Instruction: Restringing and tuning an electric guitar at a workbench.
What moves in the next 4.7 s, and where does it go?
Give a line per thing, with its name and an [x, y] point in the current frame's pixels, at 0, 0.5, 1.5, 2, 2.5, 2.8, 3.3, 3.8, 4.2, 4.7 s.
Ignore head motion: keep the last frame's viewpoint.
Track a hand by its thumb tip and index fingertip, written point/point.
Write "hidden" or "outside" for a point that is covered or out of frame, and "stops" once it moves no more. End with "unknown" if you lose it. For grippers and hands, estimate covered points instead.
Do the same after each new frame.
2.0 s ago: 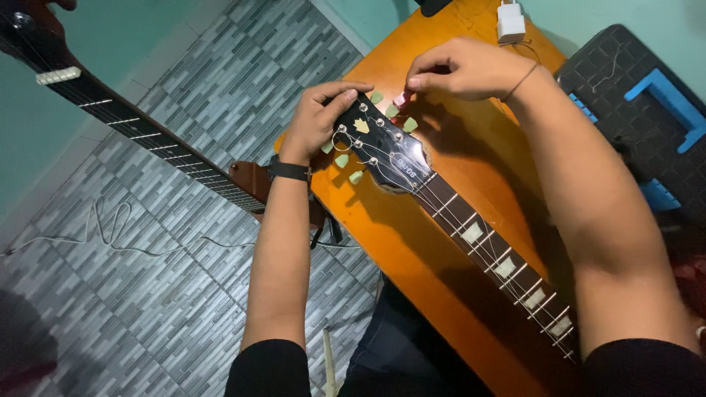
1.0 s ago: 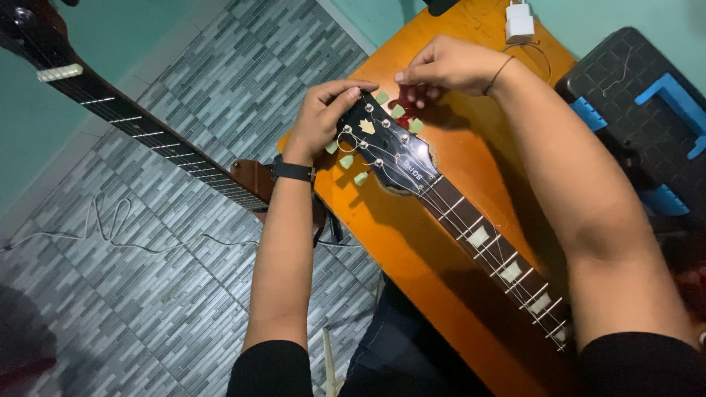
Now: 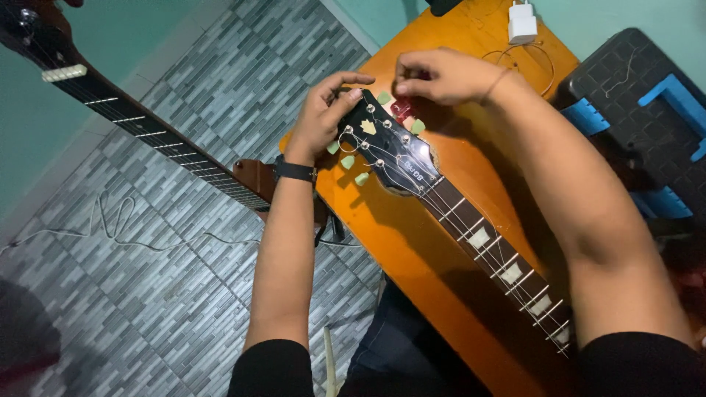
left hand: [358, 90]/[370, 82] [362, 96]/[369, 88] [347, 83]/[355, 91] [353, 84]/[359, 90] stops
right hand: [400, 88]/[400, 90] [403, 73]/[394, 72] [408, 74]/[403, 72] [399, 71]/[396, 72] [398, 86]/[394, 79] [424, 91]/[418, 90] [399, 74]/[397, 75] [401, 87]/[401, 90] [398, 83]/[398, 85] [409, 99]/[410, 100]

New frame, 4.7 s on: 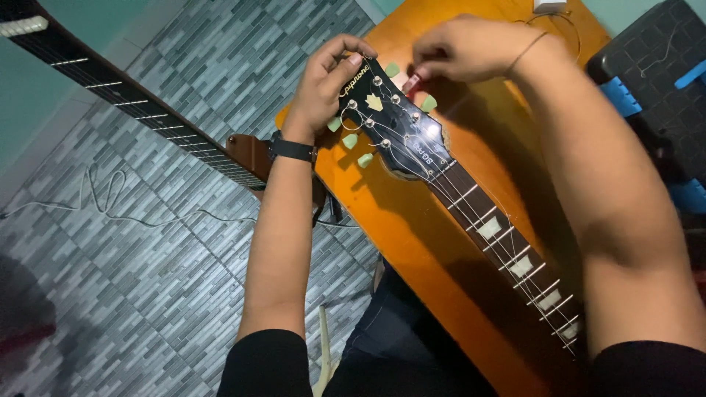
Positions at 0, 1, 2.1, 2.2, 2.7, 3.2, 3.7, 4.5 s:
red plastic string winder: [413, 82] [420, 86] [418, 79] [408, 70] [410, 70] [450, 49] [435, 79] [428, 96]
left hand: [358, 57]/[370, 56] [359, 58]/[370, 57] [358, 59]/[369, 56] [358, 58]/[370, 55] [360, 59]/[370, 55] [359, 57]/[370, 56] [358, 58]/[371, 56] [348, 47]/[356, 59]
right hand: [420, 74]/[422, 75] [442, 76]/[442, 88] [441, 60]/[430, 64] [412, 37]/[408, 37] [418, 40]/[413, 38] [451, 35]/[438, 28] [439, 68]/[426, 61] [431, 82]/[433, 88]

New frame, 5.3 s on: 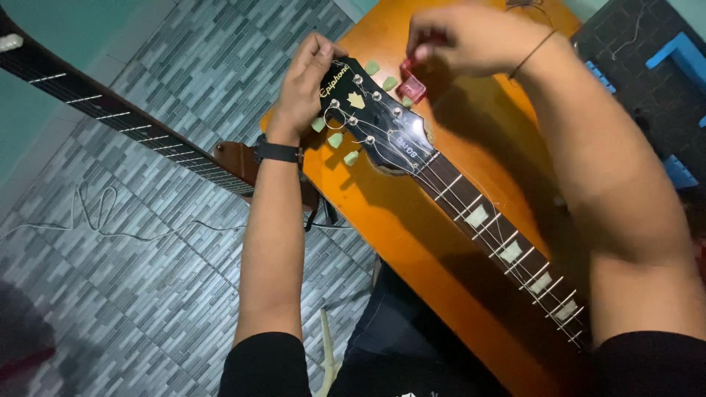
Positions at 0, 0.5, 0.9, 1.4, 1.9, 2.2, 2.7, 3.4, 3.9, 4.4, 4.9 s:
red plastic string winder: [410, 82] [415, 94] [417, 92] [425, 100] [425, 94] [426, 90] [415, 83] [427, 93] [428, 91] [418, 91] [414, 87]
left hand: [328, 48]/[336, 62] [327, 49]/[338, 62] [330, 50]/[337, 63] [328, 52]/[333, 65] [323, 53]/[341, 59] [325, 53]/[336, 57] [325, 57]/[348, 52] [322, 54]/[331, 62] stops
right hand: [428, 56]/[417, 55] [425, 86]/[424, 94] [426, 82]/[423, 93] [450, 98]/[451, 106] [455, 81]/[444, 89] [449, 69]/[440, 73] [408, 50]/[403, 61] [439, 93]/[438, 95] [440, 89]/[436, 93] [419, 74]/[415, 80] [415, 63]/[417, 70]

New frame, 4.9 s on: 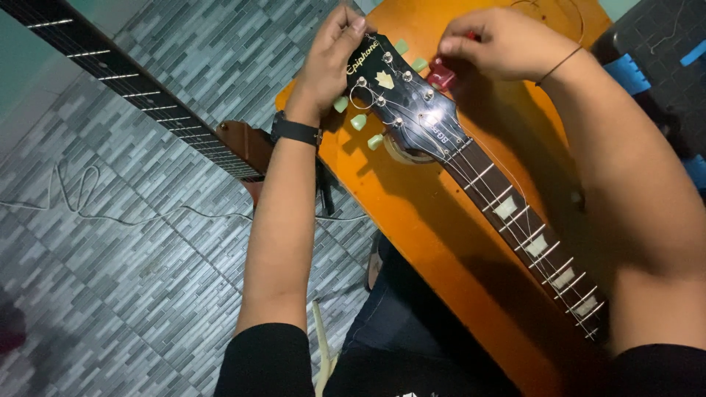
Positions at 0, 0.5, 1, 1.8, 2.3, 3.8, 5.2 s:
red plastic string winder: [440, 72] [438, 70] [449, 80] [444, 77] [452, 68] hidden [703, 115]
left hand: [360, 24]/[362, 37] [359, 24]/[363, 34] [361, 25]/[362, 36] [359, 25]/[358, 35] [361, 22]/[360, 35] [352, 22]/[355, 34] [313, 114]/[322, 117]
right hand: [445, 46]/[444, 54] [446, 30]/[442, 39] [472, 68]/[470, 81] [452, 78]/[451, 81] [450, 42]/[456, 49] [495, 100]/[497, 90] [385, 103]/[382, 104]

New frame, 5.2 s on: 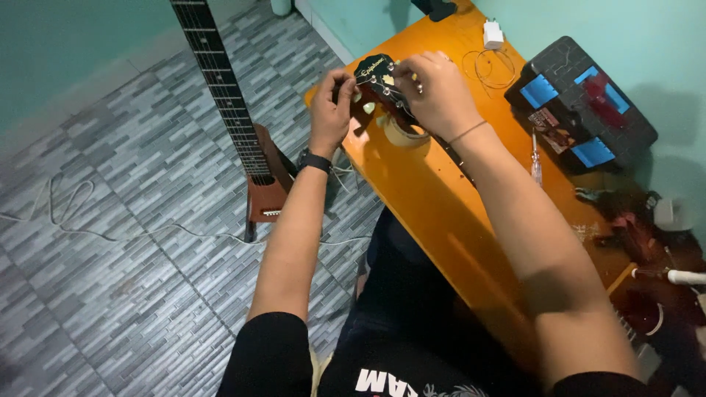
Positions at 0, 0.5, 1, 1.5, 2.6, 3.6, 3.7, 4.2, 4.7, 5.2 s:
left hand: [351, 80]/[355, 87] [346, 83]/[347, 80] [345, 84]/[350, 81] [344, 82]/[341, 79] [352, 85]/[357, 74] [346, 91]/[355, 74] [357, 89]/[357, 78] [404, 95]/[401, 90] [401, 101]/[399, 101] [402, 105]/[398, 98]
right hand: [401, 77]/[398, 78] [360, 65]/[369, 78] [366, 71]/[354, 58] [367, 69]/[362, 64] [362, 80]/[362, 78] [427, 112]/[434, 112] [423, 132]/[434, 118] [422, 111]/[425, 108] [419, 98]/[423, 100] [465, 82]/[466, 87]

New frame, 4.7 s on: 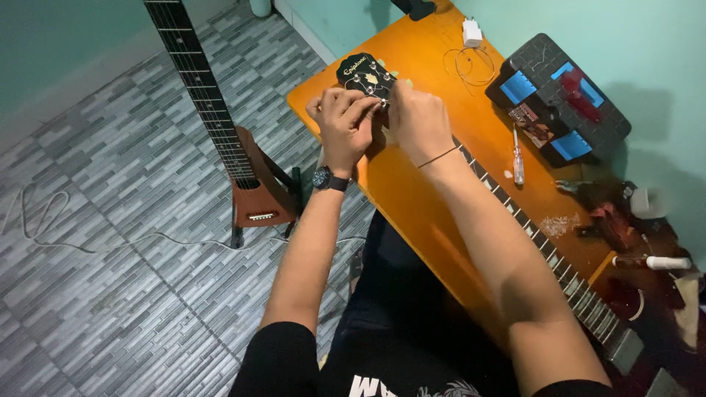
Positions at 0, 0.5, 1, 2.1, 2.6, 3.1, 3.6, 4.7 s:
left hand: [378, 102]/[377, 102] [379, 106]/[376, 99] [471, 271]/[461, 297] [617, 361]/[656, 347] outside outside outside outside
right hand: [397, 99]/[400, 101] [441, 83]/[442, 87] [462, 239]/[511, 188] outside outside outside outside outside

